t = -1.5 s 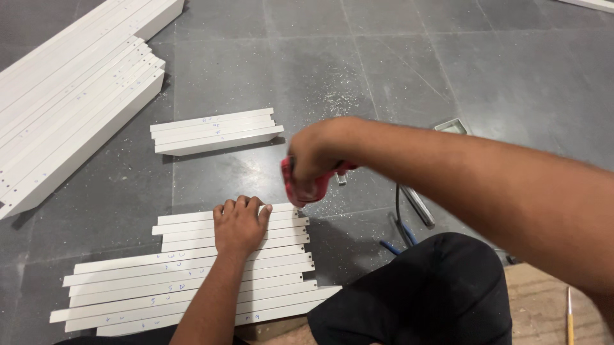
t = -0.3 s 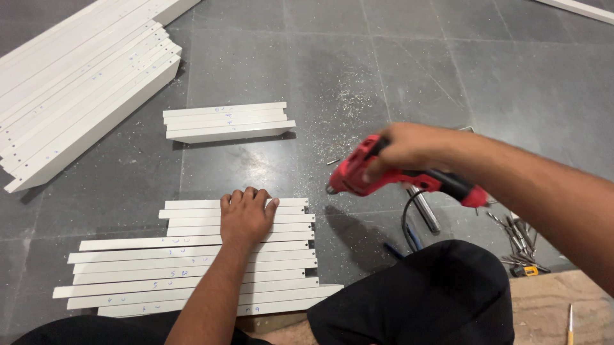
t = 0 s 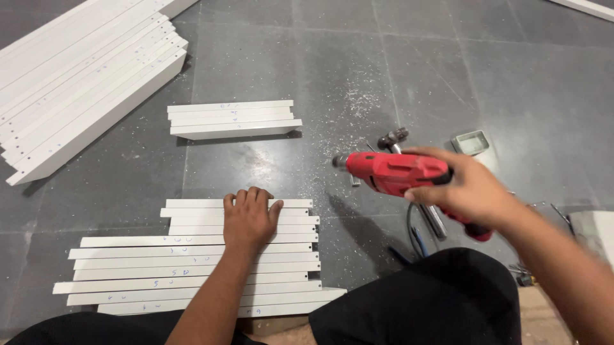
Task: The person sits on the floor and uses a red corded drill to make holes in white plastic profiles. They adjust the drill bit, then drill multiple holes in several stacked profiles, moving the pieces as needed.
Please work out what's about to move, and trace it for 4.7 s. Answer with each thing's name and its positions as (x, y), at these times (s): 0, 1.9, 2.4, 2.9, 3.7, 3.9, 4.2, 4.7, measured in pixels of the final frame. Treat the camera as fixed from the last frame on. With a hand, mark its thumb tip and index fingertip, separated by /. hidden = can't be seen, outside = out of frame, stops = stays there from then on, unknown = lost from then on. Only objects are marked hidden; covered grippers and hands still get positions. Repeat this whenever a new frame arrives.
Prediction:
red corded drill: (408, 176) hidden hidden (325, 155) (332, 161) (338, 163) (347, 171) (401, 177)
short white plastic profile: (236, 129) (216, 124) (216, 139) (219, 181) (229, 195) (231, 194) (230, 193) (247, 187)
left hand: (279, 202)/(267, 198) (226, 126)/(226, 115) (227, 133)/(225, 126) (240, 188)/(240, 174) (269, 196)/(244, 193) (266, 197)/(245, 194) (270, 194)/(255, 189) (287, 190)/(281, 181)

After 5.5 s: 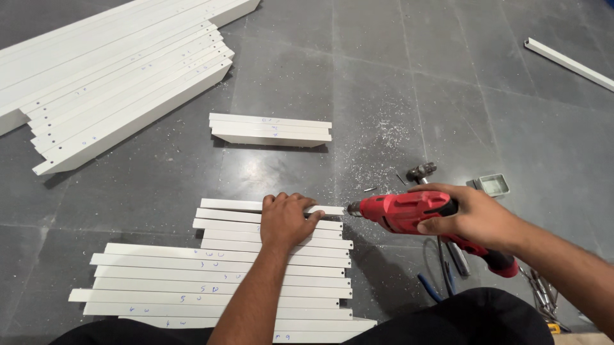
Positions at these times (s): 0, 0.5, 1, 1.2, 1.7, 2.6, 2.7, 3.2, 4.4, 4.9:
red corded drill: (417, 213) (397, 200) (398, 200) (396, 202) (398, 205) (400, 200) (395, 196) (391, 198) (379, 195) (377, 193)
right hand: (416, 226)/(412, 192) (374, 197)/(387, 193) (376, 202)/(390, 196) (376, 203)/(390, 198) (379, 210)/(390, 204) (380, 205)/(388, 191) (380, 202)/(386, 184) (387, 214)/(390, 185) (379, 211)/(378, 181) (381, 214)/(377, 183)

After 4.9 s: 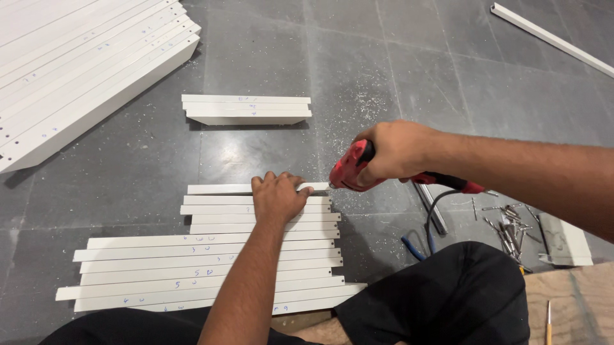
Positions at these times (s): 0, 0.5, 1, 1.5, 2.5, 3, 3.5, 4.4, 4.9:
red corded drill: (363, 166) (374, 160) (403, 164) (400, 166) (395, 163) (398, 171) (409, 181) (389, 158) (382, 159)
short white plastic profile: (248, 115) (248, 115) (248, 115) (248, 115) (264, 161) (268, 177) (272, 177) (271, 180) (268, 181)
left hand: (312, 190)/(301, 184) (310, 190)/(299, 183) (306, 194)/(297, 190) (303, 197)/(294, 192) (287, 163)/(281, 151) (313, 177)/(297, 175) (318, 178)/(301, 174) stops
right hand: (368, 186)/(361, 156) (372, 171)/(372, 149) (411, 173)/(407, 150) (412, 172)/(398, 163) (405, 167)/(391, 164) (406, 178)/(397, 164) (417, 193)/(413, 166) (380, 165)/(375, 148) (366, 161)/(369, 152)

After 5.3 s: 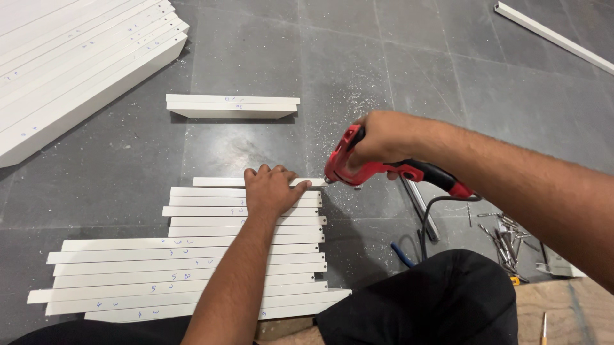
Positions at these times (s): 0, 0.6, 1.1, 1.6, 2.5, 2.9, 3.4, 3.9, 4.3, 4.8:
red corded drill: (369, 163) (387, 172) (379, 158) (376, 161) (367, 164) (349, 167) (367, 166) (405, 166) (397, 189) (381, 168)
right hand: (355, 169)/(354, 152) (372, 182)/(376, 158) (365, 169)/(367, 148) (365, 172)/(365, 151) (359, 176)/(363, 150) (355, 183)/(353, 153) (362, 177)/(359, 154) (411, 174)/(404, 155) (399, 197)/(395, 175) (372, 176)/(372, 161)

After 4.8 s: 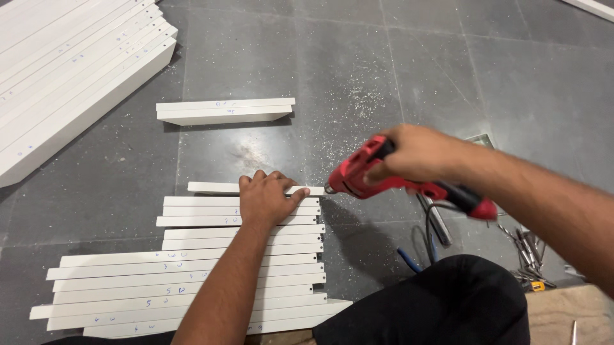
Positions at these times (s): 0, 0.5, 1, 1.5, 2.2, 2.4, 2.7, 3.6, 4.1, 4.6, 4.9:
red corded drill: (379, 172) (379, 172) (449, 165) (404, 182) (393, 173) (391, 173) (390, 173) (408, 176) (392, 167) stops
short white plastic profile: (256, 190) (254, 188) (258, 187) (251, 191) (243, 189) stops
short white plastic profile: (224, 114) (224, 114) (224, 114) (224, 114) (224, 114) (227, 111) (231, 117) (255, 174) stops
left hand: (308, 193)/(292, 187) (308, 192)/(291, 186) (308, 188)/(293, 184) (292, 188)/(280, 189) (268, 136)/(260, 118) (250, 112)/(248, 99) (259, 124)/(254, 105) (302, 176)/(290, 171) stops
right hand: (367, 183)/(370, 164) (364, 179)/(367, 165) (451, 165)/(447, 157) (415, 181)/(402, 179) (403, 175)/(392, 173) (402, 174)/(390, 173) (401, 174)/(387, 174) (414, 184)/(408, 165) (391, 180)/(391, 146) stops

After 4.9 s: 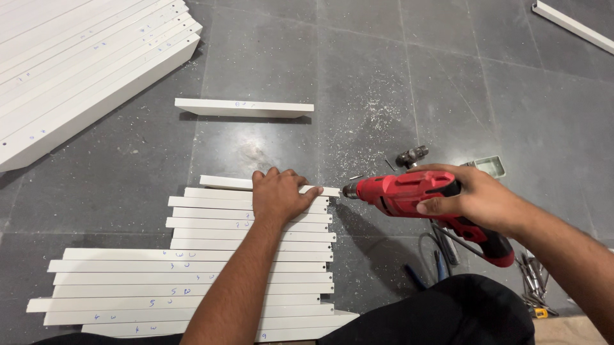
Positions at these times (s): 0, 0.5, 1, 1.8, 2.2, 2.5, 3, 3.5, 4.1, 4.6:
red corded drill: (411, 196) (398, 181) (395, 185) (392, 188) (393, 188) (390, 185) (389, 184) (389, 184) (377, 183) (364, 185)
right hand: (413, 208)/(416, 176) (383, 188)/(386, 171) (377, 192)/(386, 182) (374, 194)/(379, 176) (376, 190)/(383, 177) (375, 189)/(384, 176) (372, 188)/(382, 176) (373, 190)/(382, 176) (363, 191)/(371, 175) (356, 189)/(363, 177)

